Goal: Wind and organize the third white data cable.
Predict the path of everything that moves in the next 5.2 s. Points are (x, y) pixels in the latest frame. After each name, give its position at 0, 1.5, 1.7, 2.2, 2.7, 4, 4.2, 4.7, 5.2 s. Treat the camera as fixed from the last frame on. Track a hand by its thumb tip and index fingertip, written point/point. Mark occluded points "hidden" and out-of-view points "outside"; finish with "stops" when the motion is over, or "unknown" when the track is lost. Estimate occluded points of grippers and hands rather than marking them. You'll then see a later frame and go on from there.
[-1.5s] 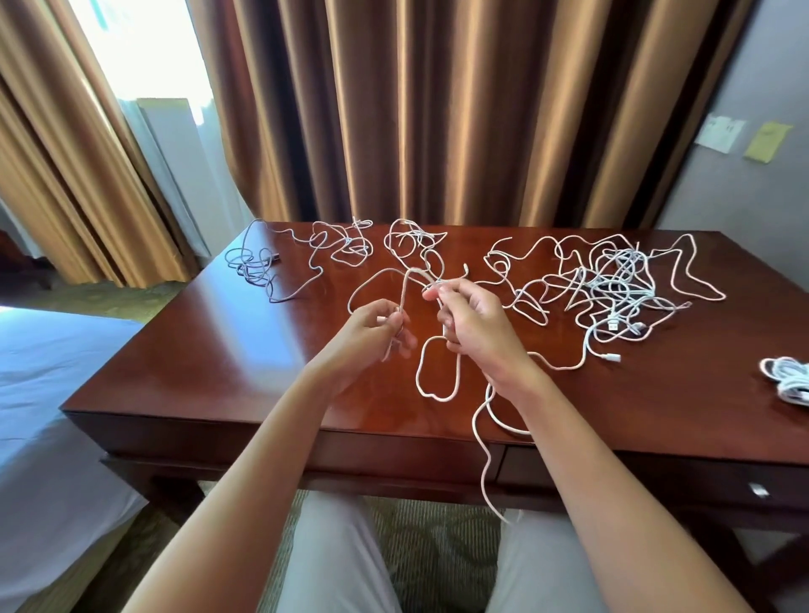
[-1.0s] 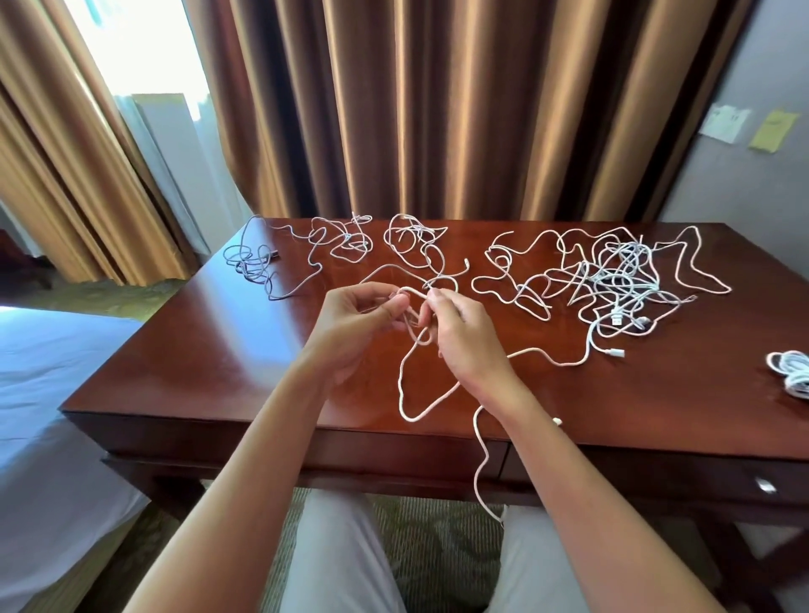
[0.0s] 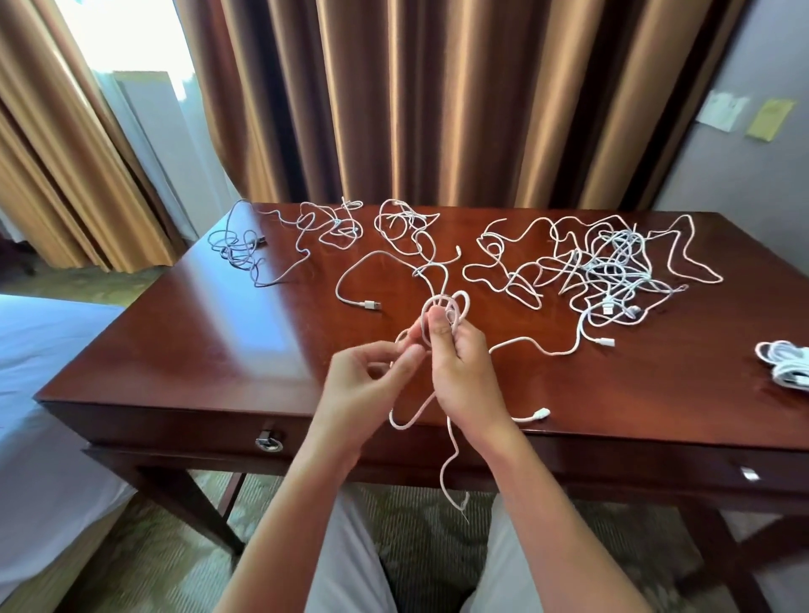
white data cable: (440, 321) (436, 360) (437, 367) (439, 390) (422, 399) (440, 416) (455, 423) (414, 379) (417, 401)
left hand: (420, 339)/(425, 350) (450, 328)/(435, 335) (427, 318)/(398, 363) (430, 382)/(455, 399) (442, 381)/(446, 373) (449, 401)/(461, 377) (438, 409)/(451, 402) (391, 369)/(400, 366) (401, 383)/(409, 379)
right hand: (430, 305)/(408, 342) (413, 362)/(422, 388) (409, 378)/(418, 399) (405, 395)/(410, 357) (412, 411)/(405, 434) (423, 408)/(435, 454) (422, 424)/(424, 448) (446, 404)/(439, 429) (397, 443)/(434, 464)

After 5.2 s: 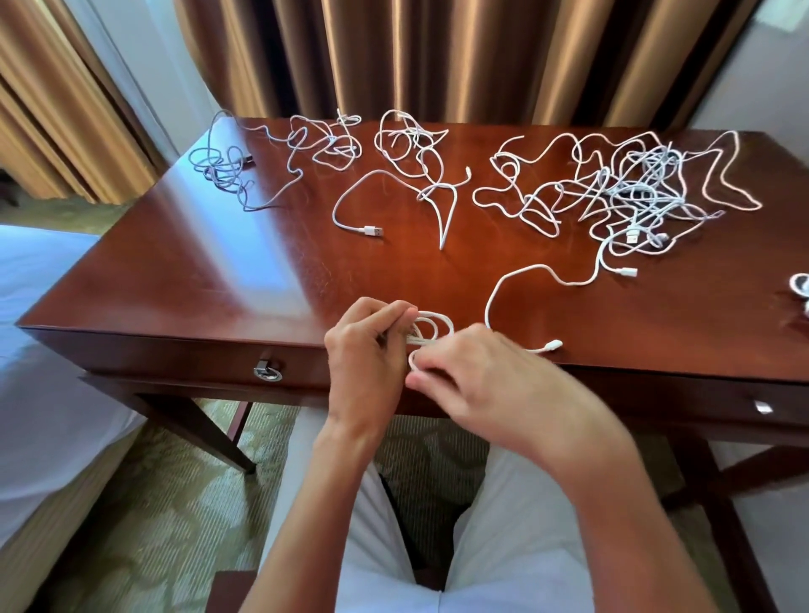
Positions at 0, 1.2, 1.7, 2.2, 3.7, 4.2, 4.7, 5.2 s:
white data cable: (422, 329) (407, 322) (431, 324) (415, 313) (443, 359) (409, 312) (437, 360) (406, 313)
left hand: (404, 310)/(413, 307) (382, 310)/(396, 304) (403, 303)/(425, 312) (377, 297)/(384, 296) (420, 328)/(439, 333) (379, 295)/(390, 293) (414, 325)/(433, 320) (381, 303)/(409, 300)
right hand: (400, 372)/(441, 393) (403, 343)/(413, 355) (435, 316)/(420, 308) (411, 340)/(425, 371) (428, 325)/(453, 322) (410, 360)/(404, 368) (459, 299)/(455, 303) (441, 356)/(439, 351)

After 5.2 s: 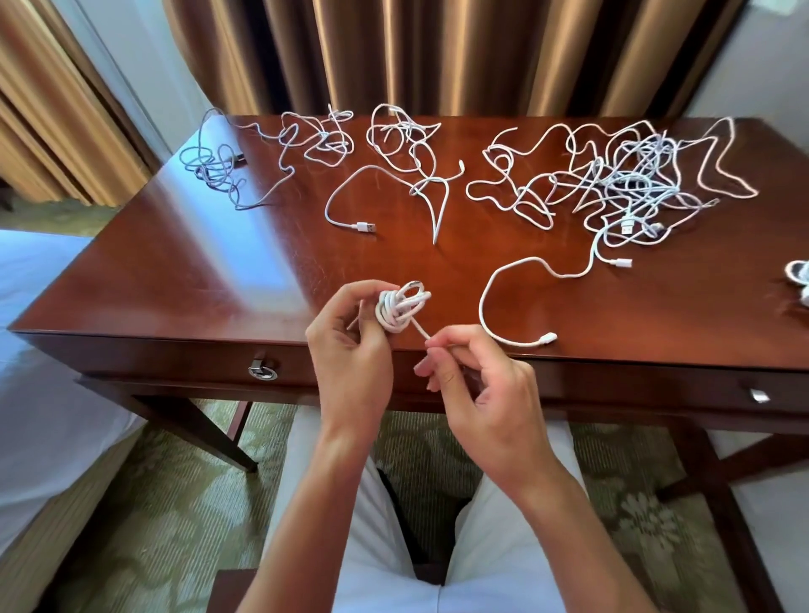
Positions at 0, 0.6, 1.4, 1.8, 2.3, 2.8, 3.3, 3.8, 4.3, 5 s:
white data cable: (397, 308) (419, 320) (451, 322) (457, 322) (465, 330) (470, 337) (498, 323) (533, 309) (669, 304) outside
left hand: (372, 299)/(399, 295) (432, 339)/(436, 321) (416, 317)/(442, 306) (426, 323)/(456, 293) (437, 331)/(465, 301) (482, 305)/(493, 305) (492, 281)/(496, 296) (491, 289)/(503, 300) (640, 293)/(643, 288) (802, 311)/(802, 309)
right hand: (433, 351)/(431, 346) (440, 329)/(454, 317) (469, 331)/(511, 332) (482, 331)/(527, 361) (479, 320)/(531, 350) (481, 320)/(512, 310) (513, 291)/(505, 279) (550, 295)/(520, 294) (684, 288)/(675, 278) outside

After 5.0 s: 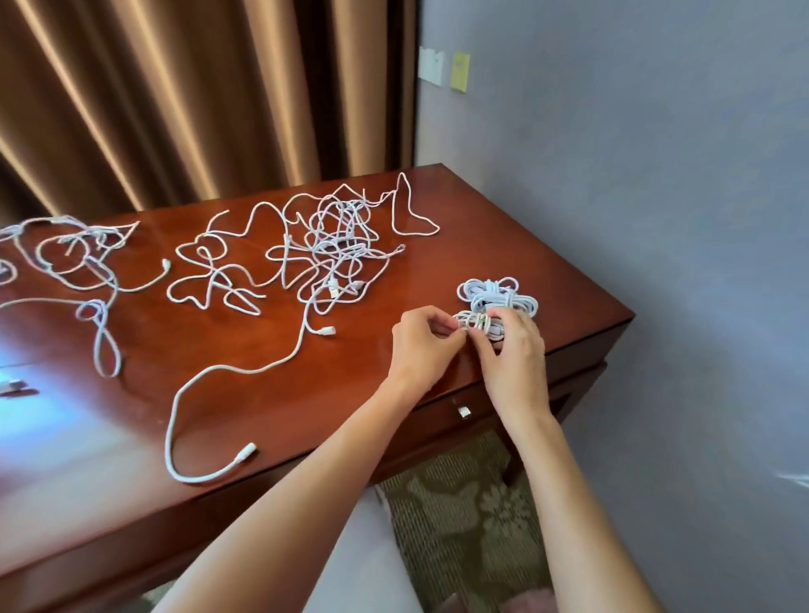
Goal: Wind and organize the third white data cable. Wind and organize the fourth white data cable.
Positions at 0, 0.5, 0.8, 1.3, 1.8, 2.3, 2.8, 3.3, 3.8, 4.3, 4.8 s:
white data cable: (480, 324) (474, 316) (463, 322) (463, 322) (463, 322) (463, 322) (463, 322) (463, 322) hidden hidden hidden
white data cable: (82, 307) (82, 307) (82, 307) (82, 307) (65, 340) (9, 393) outside outside outside outside outside
left hand: (462, 332)/(459, 331) (397, 329)/(395, 328) (262, 344)/(257, 347) (59, 400)/(44, 394) outside outside outside outside outside outside outside
right hand: (473, 330)/(486, 314) (446, 330)/(448, 321) (316, 346)/(316, 346) (65, 375)/(118, 354) (82, 342)/(84, 346) outside outside outside outside outside outside

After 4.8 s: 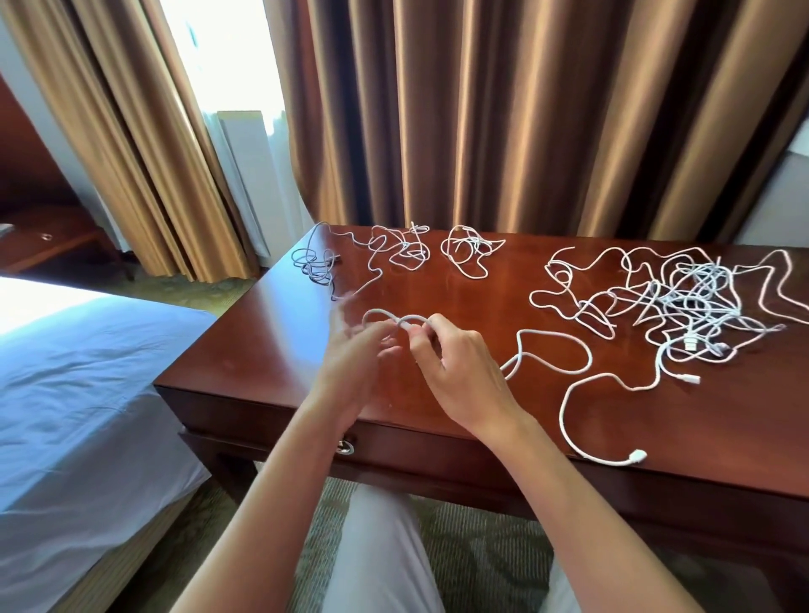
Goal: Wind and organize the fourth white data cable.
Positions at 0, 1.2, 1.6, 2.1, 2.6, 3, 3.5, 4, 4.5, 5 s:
white data cable: (423, 325) (432, 366) (431, 380) (428, 378) (444, 368) (460, 388) (445, 432) (402, 369) (424, 379) (428, 423)
left hand: (392, 326)/(385, 298) (403, 346)/(398, 332) (391, 370)/(395, 359) (393, 339)/(393, 369) (394, 341)/(411, 361) (437, 385)/(463, 384) (452, 385)/(467, 368) (354, 323)/(374, 339) (428, 386)/(443, 382) (457, 386)/(453, 365)
right hand: (410, 325)/(421, 351) (389, 341)/(410, 374) (398, 347)/(421, 393) (409, 340)/(426, 398) (423, 343)/(432, 368) (411, 346)/(417, 359) (418, 405)/(423, 423) (425, 384)/(469, 421) (383, 385)/(394, 380) (418, 404)/(419, 430)

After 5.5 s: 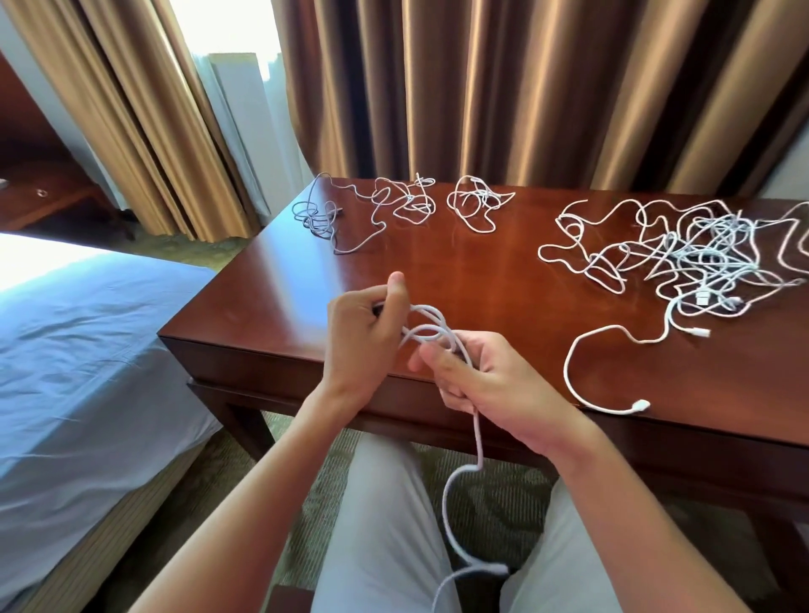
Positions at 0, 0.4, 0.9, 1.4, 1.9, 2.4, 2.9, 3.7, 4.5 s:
white data cable: (430, 336) (395, 311) (441, 330) (475, 328) (454, 367) (457, 368) (444, 374) (469, 396) (458, 339)
left hand: (399, 273)/(381, 333) (386, 303)/(389, 326) (436, 321)/(446, 335) (416, 298)/(434, 318) (468, 321)/(440, 348) (449, 315)/(425, 353) (437, 332)/(417, 362) (471, 335)/(446, 365) (435, 287)/(422, 338)
right hand: (422, 347)/(415, 373) (414, 355)/(432, 385) (407, 323)/(410, 310) (461, 298)/(443, 324) (413, 405)/(419, 396) (455, 325)/(445, 390) (444, 348)/(437, 396) (451, 358)/(472, 404) (457, 382)/(441, 419)

